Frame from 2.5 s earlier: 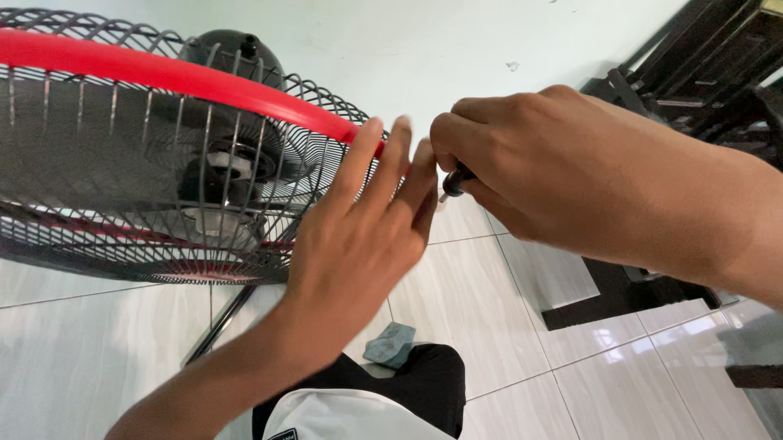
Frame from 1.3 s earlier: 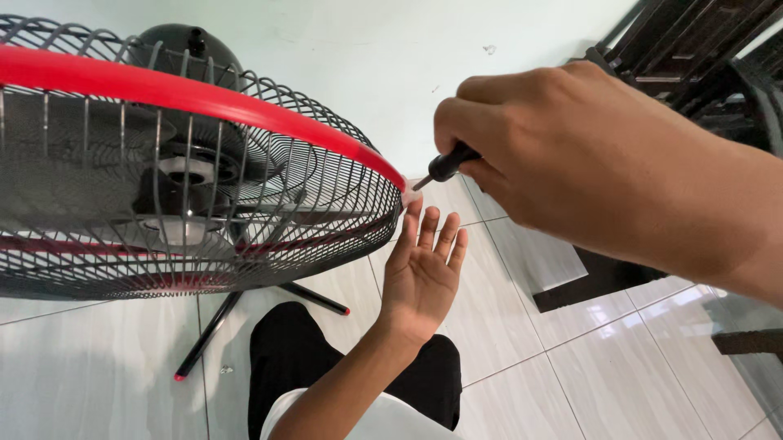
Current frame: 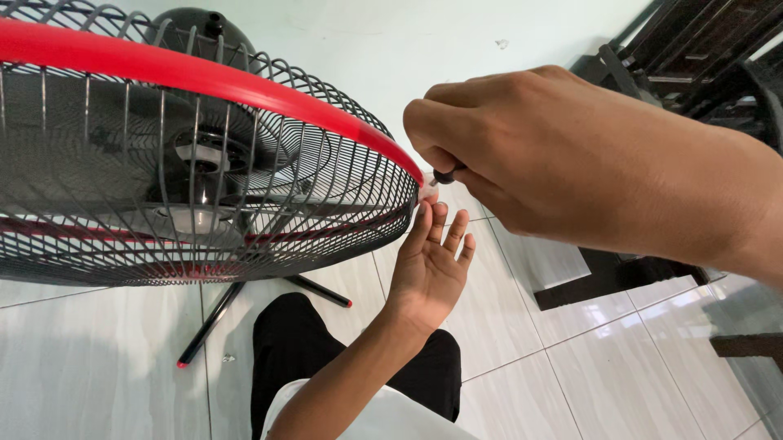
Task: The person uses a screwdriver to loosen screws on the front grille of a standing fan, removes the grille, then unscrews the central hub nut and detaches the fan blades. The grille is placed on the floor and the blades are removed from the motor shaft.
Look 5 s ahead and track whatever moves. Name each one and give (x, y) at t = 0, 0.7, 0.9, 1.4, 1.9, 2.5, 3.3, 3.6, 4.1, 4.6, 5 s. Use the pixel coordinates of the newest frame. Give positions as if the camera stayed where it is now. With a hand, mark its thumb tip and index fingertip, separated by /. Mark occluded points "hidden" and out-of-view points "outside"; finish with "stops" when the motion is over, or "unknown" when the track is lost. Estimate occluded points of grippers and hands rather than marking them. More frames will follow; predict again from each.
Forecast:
black-handled screwdriver: (447, 175) (491, 174) (491, 233) (416, 304) (390, 296) (428, 321) (420, 356) (411, 367) (411, 367) (411, 367) hidden
front wire grille with red center: (184, 208) (184, 208) (184, 208) (184, 208) (184, 208) (184, 208) (184, 208) (184, 208) (184, 208) (206, 169) (255, 161)
standing fan with red rim: (202, 153) (202, 153) (202, 153) (202, 153) (202, 153) (202, 153) (202, 153) (202, 153) (202, 153) (224, 103) (268, 105)
left hand: (424, 208)/(430, 204) (411, 222)/(429, 201) (415, 258)/(440, 219) (396, 302)/(406, 284) (377, 289)/(383, 280) (428, 311)/(428, 313) (413, 350)/(406, 355) (419, 327)/(416, 326) (315, 273)/(315, 267) outside outside
right hand: (447, 173)/(454, 154) (514, 185)/(509, 149) (514, 230)/(516, 210) (429, 321)/(424, 299) (400, 304)/(397, 295) (441, 331)/(440, 325) (426, 360)/(427, 354) (428, 321)/(429, 311) (430, 229)/(464, 183) (337, 201)/(382, 111) (366, 114)/(372, 58)

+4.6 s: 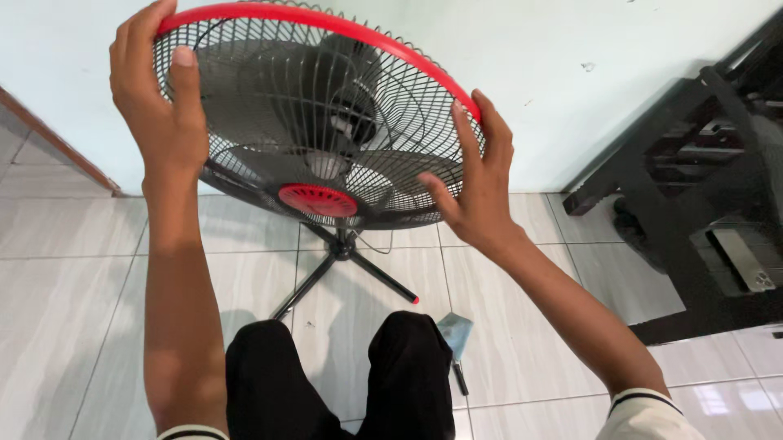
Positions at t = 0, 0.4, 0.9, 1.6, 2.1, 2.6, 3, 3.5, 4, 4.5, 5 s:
front wire grille with red center: (321, 165) (369, 164) (389, 167) (381, 161) (382, 159) (389, 149) (389, 152) (392, 153) (389, 153) (387, 154) (399, 151)
standing fan with red rim: (336, 122) (370, 125) (387, 132) (384, 126) (386, 127) (394, 117) (394, 119) (394, 117) (396, 117) (394, 115) (401, 116)
left hand: (185, 58)/(175, 17) (180, 90)/(162, 40) (199, 52)/(192, 18) (253, 1)/outside outside outside (163, 12)/(186, 4) (153, 38)/(181, 35) (141, 40)/(174, 45) (192, 192)/(211, 196) (261, 188)/(298, 171)
right hand: (415, 173)/(454, 103) (444, 109)/(453, 70) (386, 47)/(396, 27) (352, 10)/outside outside outside (409, 9)/outside (424, 18)/(423, 11) (450, 19)/(439, 24) (446, 25)/(441, 31) (412, 12)/(420, 3)

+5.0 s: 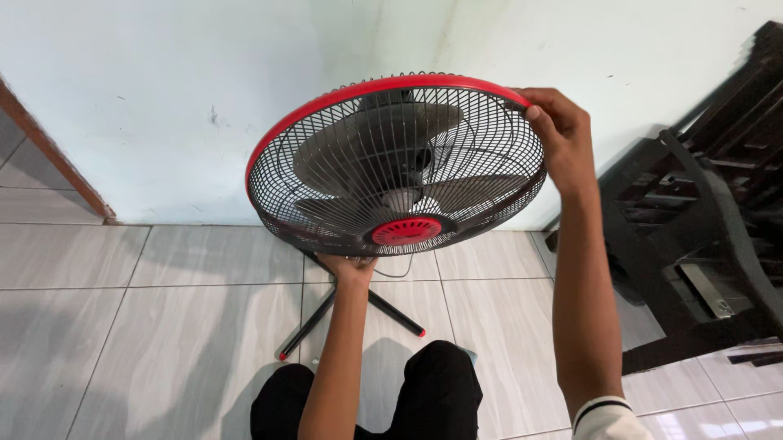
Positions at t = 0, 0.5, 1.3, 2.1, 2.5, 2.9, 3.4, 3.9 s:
front wire grille with red center: (404, 196) (403, 197) (398, 197) (383, 208) (377, 210) (380, 212) (392, 208) (393, 205)
standing fan with red rim: (401, 163) (399, 163) (394, 163) (380, 179) (373, 182) (376, 183) (386, 176) (388, 171)
left hand: (313, 234)/(346, 217) (314, 233)/(347, 214) (272, 240)/(302, 227) (264, 229)/(282, 224) (265, 225)/(282, 224) (265, 225)/(282, 226) (265, 223)/(281, 226) (262, 218)/(279, 223)
right hand: (525, 104)/(514, 94) (504, 95)/(485, 89) (405, 88)/(395, 70) (299, 123)/(316, 110) (289, 125)/(305, 120) (265, 141)/(282, 139) (250, 160)/(286, 146) (236, 169)/(267, 146)

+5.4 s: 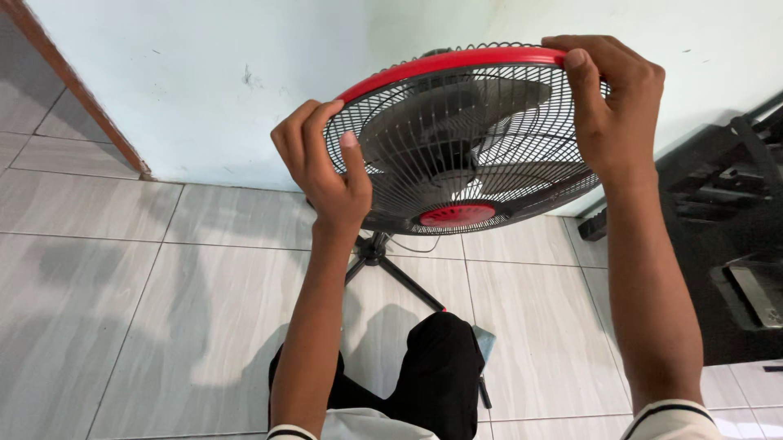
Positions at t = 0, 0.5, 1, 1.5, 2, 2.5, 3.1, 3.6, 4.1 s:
front wire grille with red center: (456, 177) (464, 174) (465, 178) (469, 178) (467, 184) (381, 225) (108, 375) (90, 436) (97, 439)
standing fan with red rim: (453, 144) (471, 140) stops
left hand: (357, 133)/(341, 103) (407, 111)/(360, 95) (393, 104)/(360, 98) (384, 116)/(369, 107) (380, 122)/(371, 115) (251, 212)/(250, 221) outside outside outside
right hand: (574, 51)/(551, 51) (610, 89)/(599, 72) (506, 216)/(463, 190) (501, 216)/(462, 191) (489, 220)/(461, 199) (442, 246)/(417, 229) (252, 301)/(252, 298) (183, 351)/(203, 329) (163, 372)/(197, 334)

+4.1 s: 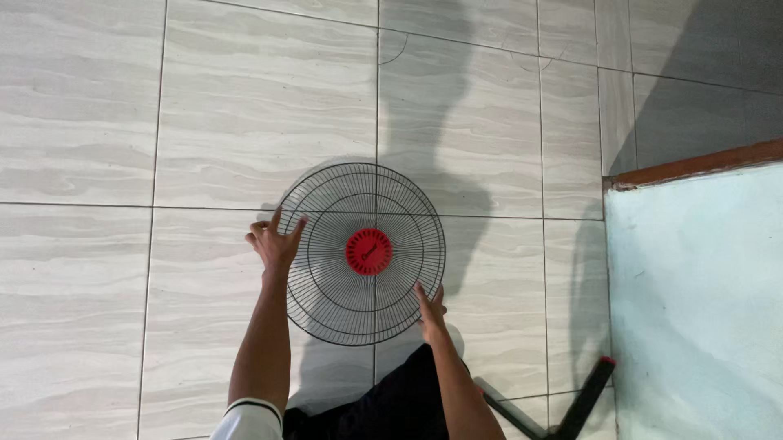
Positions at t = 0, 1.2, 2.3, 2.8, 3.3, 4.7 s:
front wire grille with red center: (363, 252) outside stops
left hand: (307, 223)/(279, 214) (355, 278)/(332, 244) (495, 364)/(495, 337) outside outside outside
right hand: (417, 283)/(444, 287) (376, 291)/(401, 263) (552, 437)/(554, 389) outside outside outside

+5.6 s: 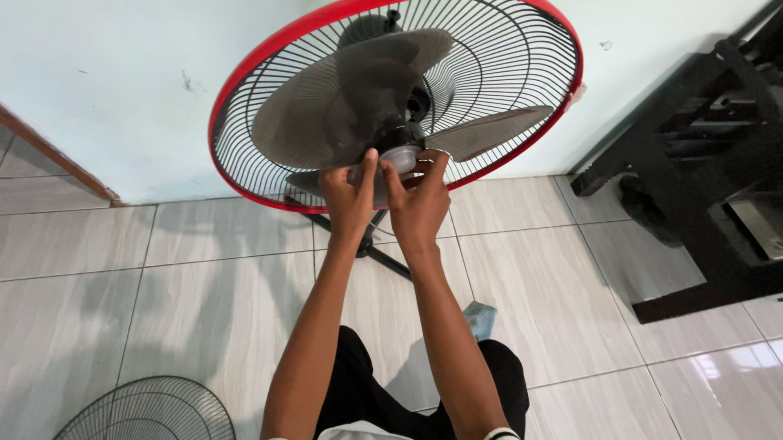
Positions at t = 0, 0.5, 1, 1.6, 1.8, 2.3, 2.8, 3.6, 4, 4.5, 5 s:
right hand: (382, 161)/(418, 155) (382, 157)/(411, 167) (402, 152)/(408, 164) (410, 160)/(390, 175) (392, 162)/(395, 178) (402, 157)/(389, 175) (386, 161)/(399, 172) (396, 153)/(393, 185) (389, 160)/(415, 166) (398, 152)/(406, 175) (405, 152)/(394, 186)

